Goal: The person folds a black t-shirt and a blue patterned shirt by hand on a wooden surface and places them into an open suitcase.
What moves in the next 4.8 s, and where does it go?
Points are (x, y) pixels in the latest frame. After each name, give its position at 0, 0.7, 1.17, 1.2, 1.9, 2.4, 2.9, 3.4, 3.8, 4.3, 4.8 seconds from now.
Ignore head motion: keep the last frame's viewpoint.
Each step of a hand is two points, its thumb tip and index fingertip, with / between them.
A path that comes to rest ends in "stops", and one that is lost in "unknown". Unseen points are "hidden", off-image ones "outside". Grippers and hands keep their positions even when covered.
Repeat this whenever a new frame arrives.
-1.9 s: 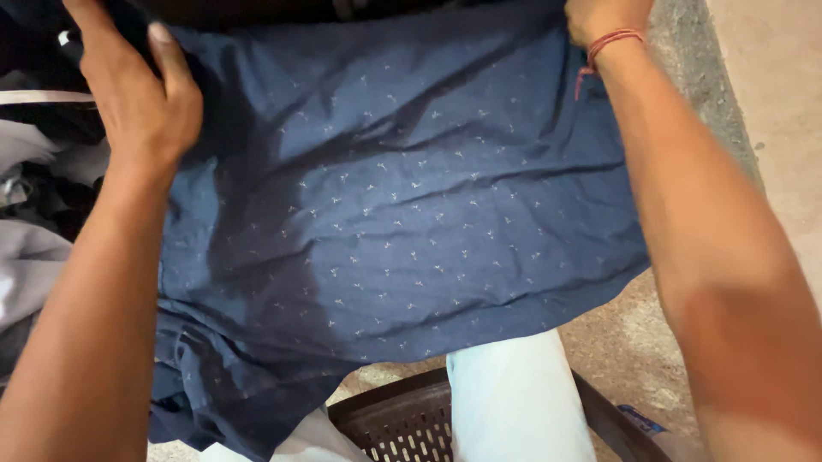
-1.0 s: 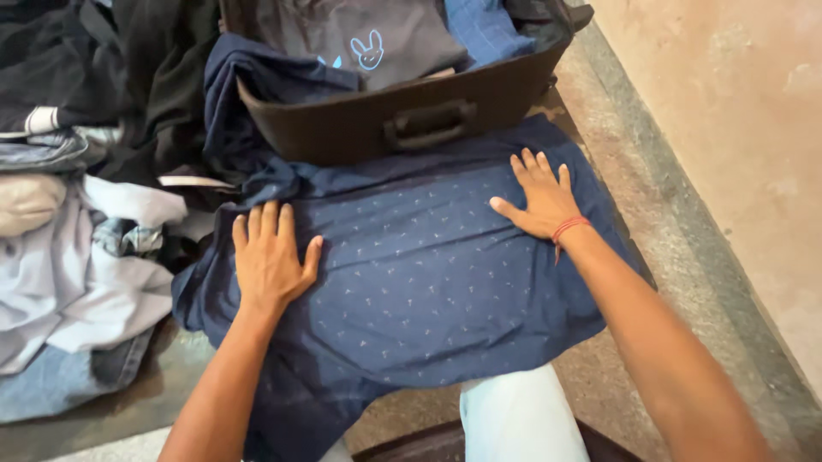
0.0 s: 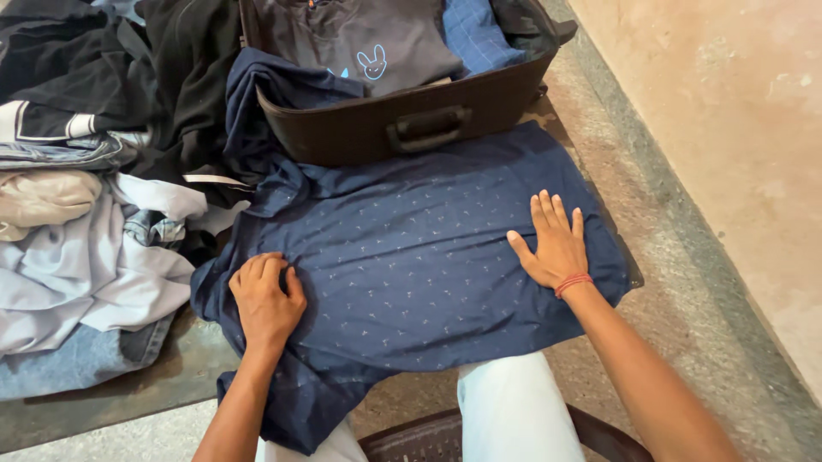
navy blue patterned shirt: (408, 263) (405, 261) (401, 261) (401, 261) (399, 264) (399, 268) (405, 265) (403, 256) (396, 254) (398, 245) (391, 249)
left hand: (292, 270)/(285, 264) (304, 282)/(291, 271) (204, 278)/(199, 285) (199, 272)/(196, 279) (196, 282)/(178, 274) (285, 436)/(227, 408) (231, 408)/(229, 414) (212, 274)/(244, 276) (285, 318)/(276, 318) (268, 319)/(254, 315) (255, 331)/(245, 327)
right hand: (512, 236)/(538, 196) (510, 233)/(539, 195) (506, 235)/(536, 198) (505, 235)/(535, 198) (508, 232)/(535, 193) (546, 332)/(560, 290) (582, 313)/(570, 300) (551, 286)/(555, 274) (586, 293)/(567, 280) (596, 262)/(605, 258) (592, 237)/(597, 242)

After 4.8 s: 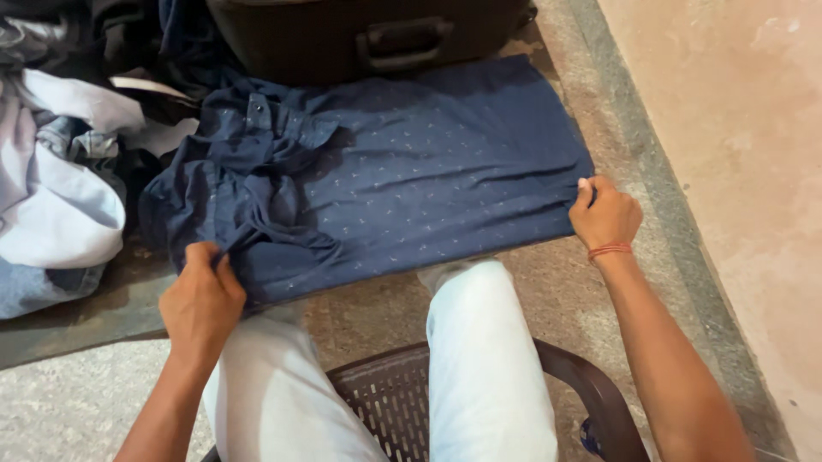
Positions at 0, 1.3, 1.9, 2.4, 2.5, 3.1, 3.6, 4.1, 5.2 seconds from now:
left hand: (225, 257)/(213, 252) (294, 262)/(223, 224) (295, 268)/(245, 228) (294, 269)/(246, 229) (289, 270)/(241, 231) (294, 271)/(289, 234) (298, 272)/(252, 232) (271, 268)/(198, 238) (353, 278)/(299, 223)
right hand: (584, 182)/(589, 188) (539, 192)/(576, 152) (216, 202)/(271, 148) (321, 90)/(301, 84) (332, 86)/(327, 75) (307, 142)/(308, 140) (358, 78)/(343, 98) (309, 102)/(338, 106) (353, 136)/(354, 106)

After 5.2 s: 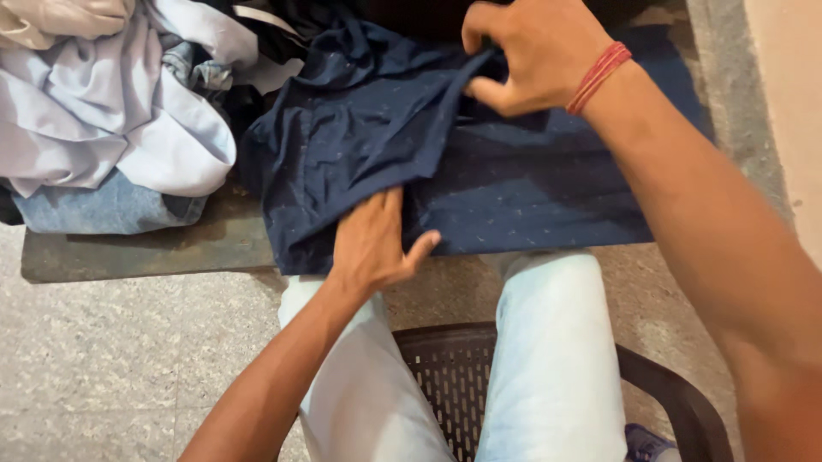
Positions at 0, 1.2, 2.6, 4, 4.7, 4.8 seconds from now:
navy blue patterned shirt: (473, 144) (472, 148) (465, 148) (473, 158) (472, 162) (477, 156)
left hand: (438, 236)/(390, 170) (387, 197)/(366, 215) (376, 220)/(359, 165) (378, 217)/(361, 172) (325, 9)/(315, 13) outside
right hand: (476, 81)/(486, 46) (642, 216)/(623, 206) (538, 214)/(567, 159) (535, 226)/(572, 167) (641, 54)/(652, 45) (662, 48)/(669, 43)

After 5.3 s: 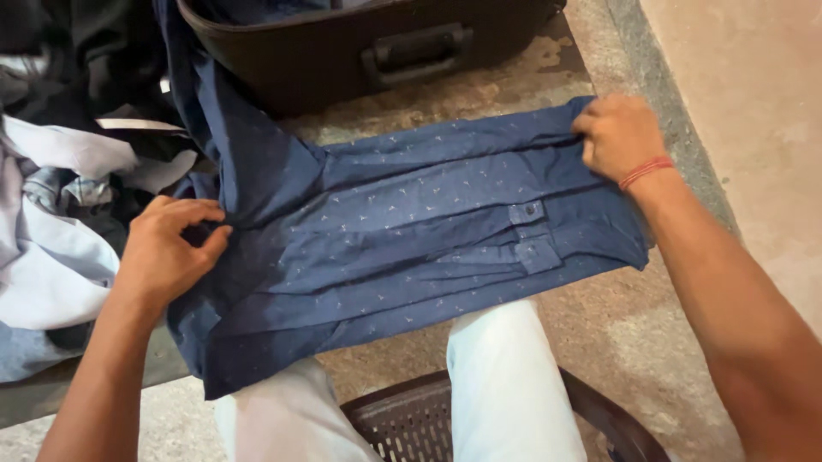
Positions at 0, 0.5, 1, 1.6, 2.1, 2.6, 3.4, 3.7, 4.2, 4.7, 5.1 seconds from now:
navy blue patterned shirt: (405, 234) (393, 235) (398, 229) (395, 228) (398, 229) (395, 233) (398, 227) (393, 227) (388, 239) (397, 242) (395, 234)
left hand: (224, 234)/(219, 216) (155, 78)/(127, 47) outside (280, 293)/(290, 278) (223, 230)/(228, 216) (204, 242)/(216, 222) (277, 219)/(308, 210) (306, 238)/(308, 214) (300, 246)/(301, 217) (273, 243)/(276, 245) (282, 200)/(275, 185)
right hand: (589, 130)/(580, 125) (485, 145)/(493, 107) (422, 208)/(439, 138) (402, 267)/(367, 230) (381, 408)/(421, 371) (404, 446)/(394, 445) (497, 212)/(463, 222) (457, 185)/(479, 162) (484, 153)/(489, 143) (515, 188)/(506, 155) (512, 166)/(541, 155)

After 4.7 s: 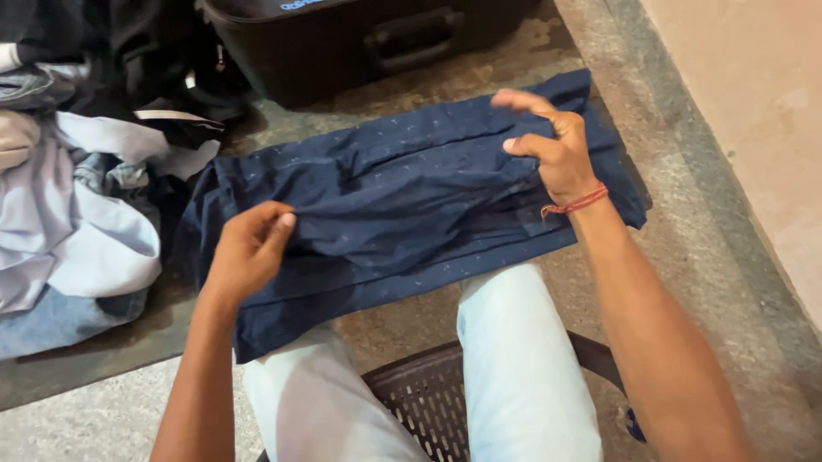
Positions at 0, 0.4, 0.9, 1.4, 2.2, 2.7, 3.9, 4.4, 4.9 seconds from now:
left hand: (294, 218)/(296, 221) (301, 178)/(294, 164) (325, 218)/(294, 174) (363, 243)/(321, 191) (367, 239)/(313, 190) stops
right hand: (517, 150)/(507, 120) (515, 137)/(543, 125) (504, 162)/(499, 112) (481, 177)/(493, 125) (469, 185)/(500, 125) (469, 187)/(497, 128) stops

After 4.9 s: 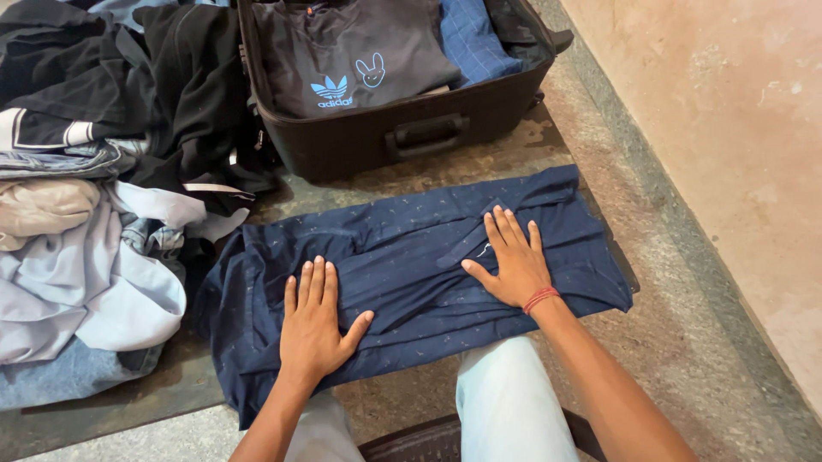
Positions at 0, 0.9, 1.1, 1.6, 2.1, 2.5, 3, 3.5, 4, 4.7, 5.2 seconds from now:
navy blue patterned shirt: (411, 282) (411, 282) (411, 282) (411, 282) (411, 282) (417, 280) (419, 271) (426, 266) (424, 264) (387, 282) (390, 289)
left hand: (369, 312)/(326, 264) (369, 312)/(327, 265) (369, 312)/(327, 265) (369, 313)/(328, 266) (365, 295)/(331, 262) (509, 246)/(501, 216) (553, 203)/(540, 183) (571, 204)/(560, 182) (548, 204)/(561, 192) (454, 221)/(471, 211) (486, 239)/(491, 233)
right hand: (466, 265)/(491, 214) (462, 270)/(492, 214) (463, 270)/(492, 216) (464, 271)/(492, 216) (566, 243)/(607, 209) (607, 281)/(602, 282) (586, 293)/(581, 310) (601, 292)/(600, 290) (598, 283)/(594, 283) (505, 334)/(511, 313) (518, 265)/(504, 244)

